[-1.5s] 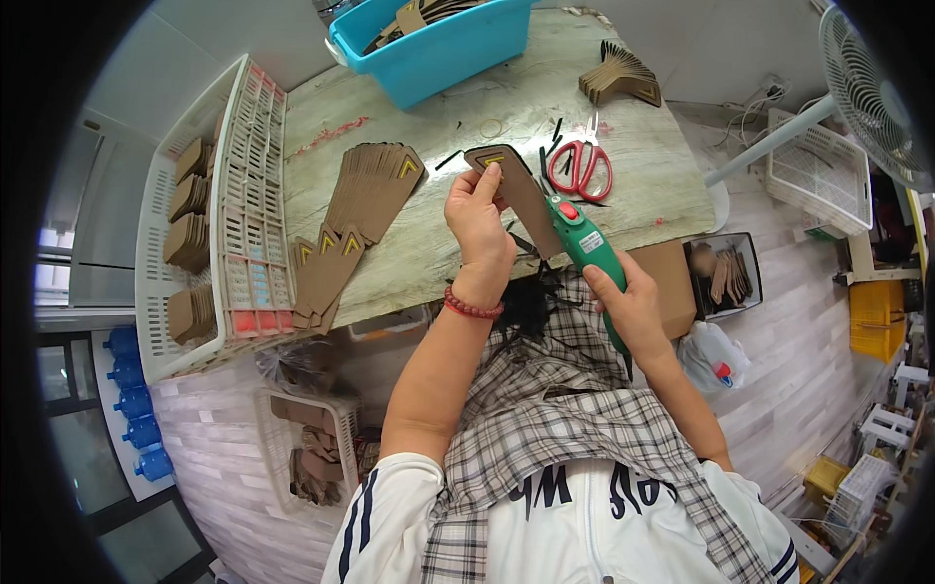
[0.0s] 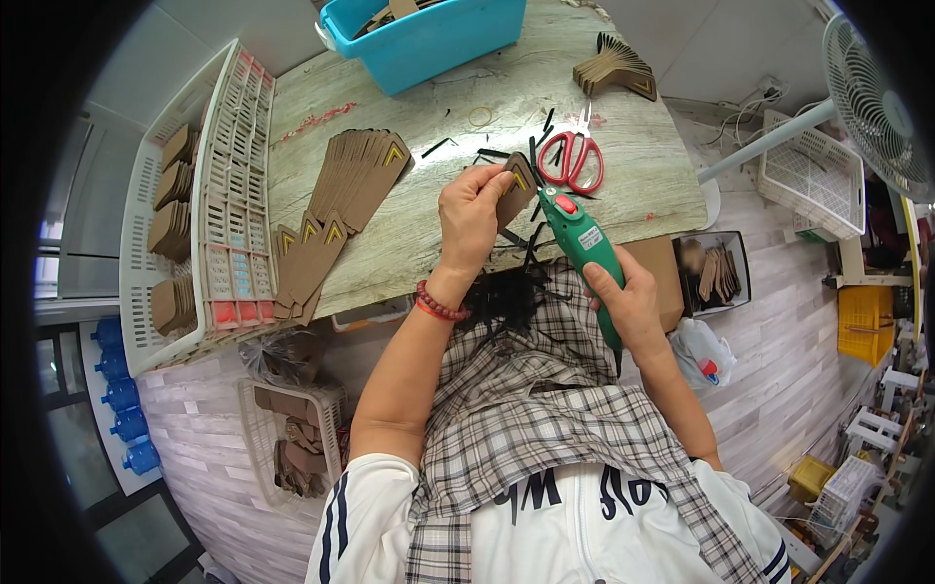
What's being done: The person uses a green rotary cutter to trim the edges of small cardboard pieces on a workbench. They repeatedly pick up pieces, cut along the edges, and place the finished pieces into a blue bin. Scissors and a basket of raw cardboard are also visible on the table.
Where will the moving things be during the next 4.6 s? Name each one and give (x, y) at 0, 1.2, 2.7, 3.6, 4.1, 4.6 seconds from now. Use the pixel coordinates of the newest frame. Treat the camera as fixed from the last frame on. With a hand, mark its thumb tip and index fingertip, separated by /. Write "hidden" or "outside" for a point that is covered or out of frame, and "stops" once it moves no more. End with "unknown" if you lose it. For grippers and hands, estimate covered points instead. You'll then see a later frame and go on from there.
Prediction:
brown piece with yellow chevron: (508, 199) (325, 258) (325, 258) (325, 258) (325, 258) hidden
brown piece with yellow chevron: (373, 184) (373, 180) (528, 196) (502, 196) (508, 212) (322, 256)
left hand: (506, 176)/(510, 173) (383, 178)/(372, 166) (504, 161)/(501, 161) (502, 173)/(506, 168) (513, 192)/(515, 189) (336, 225)/(330, 216)

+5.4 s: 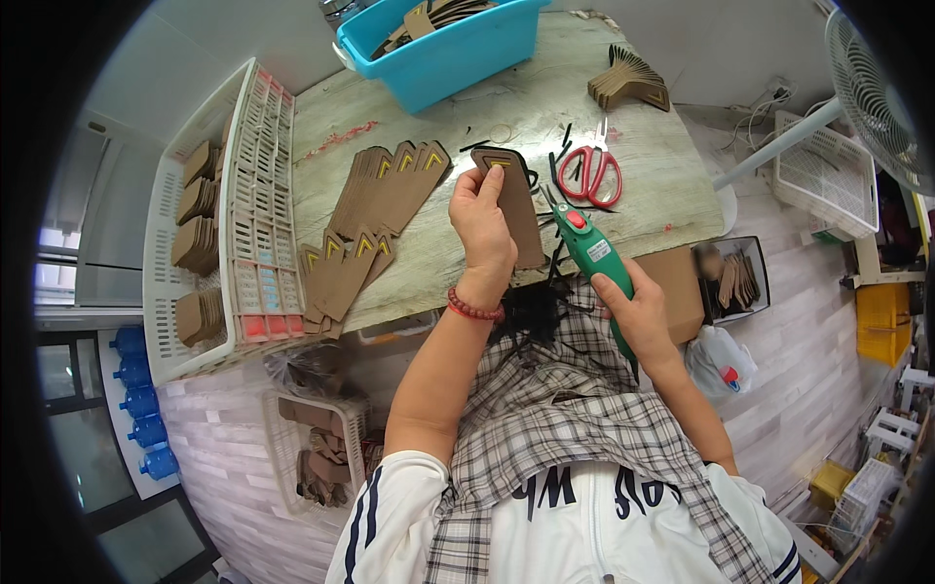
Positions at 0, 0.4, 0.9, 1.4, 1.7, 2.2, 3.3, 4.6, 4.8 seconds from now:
brown piece with yellow chevron: (517, 207) (544, 218) (552, 241) (527, 217) (533, 229) (448, 235) (345, 275) stops
brown piece with yellow chevron: (415, 187) (415, 187) (415, 187) (415, 187) (415, 187) (415, 187) (532, 205) (534, 211) (535, 215)
left hand: (496, 167)/(497, 166) (519, 181)/(519, 181) (538, 202)/(539, 204) (527, 194)/(533, 193) (538, 207)/(542, 210) (462, 217)/(462, 212) (507, 171)/(510, 173) (528, 192)/(535, 191) (530, 195)/(538, 196)

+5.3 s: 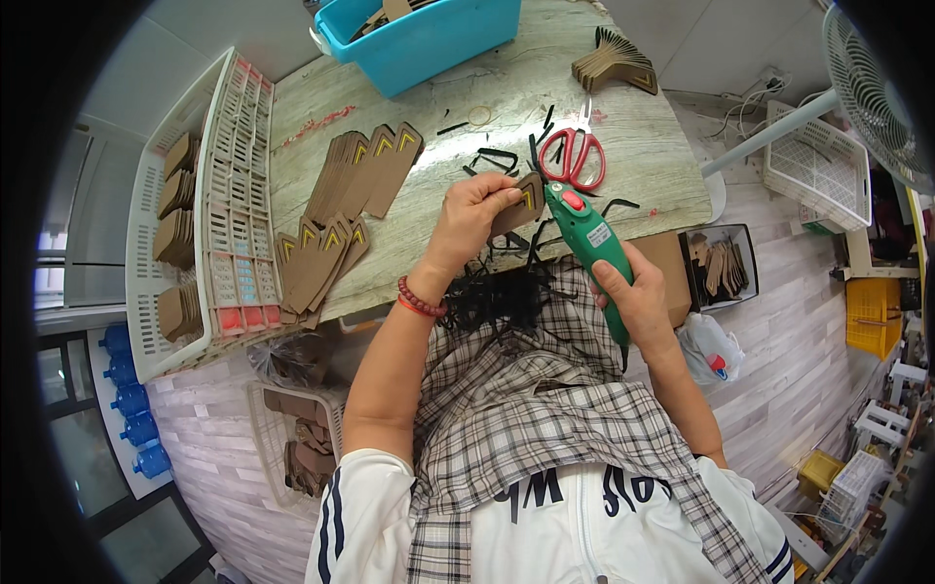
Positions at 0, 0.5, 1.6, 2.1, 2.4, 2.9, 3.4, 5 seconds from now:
green electric cutter: (593, 241) (587, 249) (579, 244) (585, 243) (588, 240) (586, 246) (588, 245) (579, 254)
brown piece with yellow chevron: (508, 210) (425, 215) (330, 253) (330, 253) (330, 253) (330, 253) (330, 253) hidden
brown piece with yellow chevron: (393, 169) (393, 169) (511, 196) (534, 208) (537, 224) (505, 198) (512, 211) (332, 254)
brown piece with yellow chevron: hidden hidden (441, 177) (441, 177) (441, 177) (441, 177) (441, 177) (460, 175)
left hand: (515, 192)/(517, 196) (433, 198)/(435, 193) (490, 161)/(486, 159) (512, 175)/(508, 175) (522, 188)/(518, 186) (503, 177)/(512, 174) (511, 195)/(519, 189) (461, 168)/(450, 150)

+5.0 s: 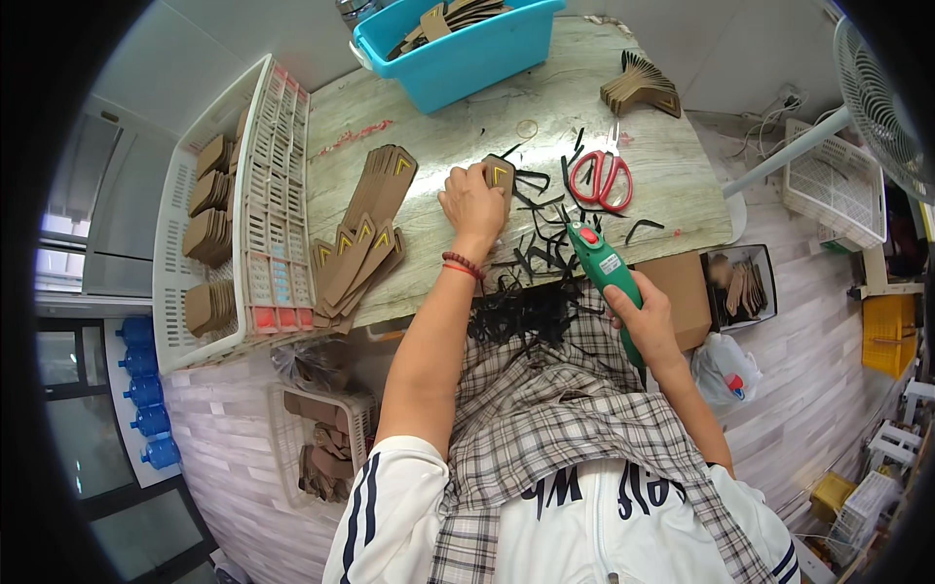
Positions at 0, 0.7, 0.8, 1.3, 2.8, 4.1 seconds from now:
brown piece with yellow chevron: (494, 193) (498, 186) (501, 185) (548, 213) (548, 219) (485, 224)
left hand: (495, 186)/(485, 168) (503, 187)/(489, 175) (505, 184)/(494, 176) (524, 178)/(525, 181) (544, 199)/(551, 196) (519, 213)/(512, 213)

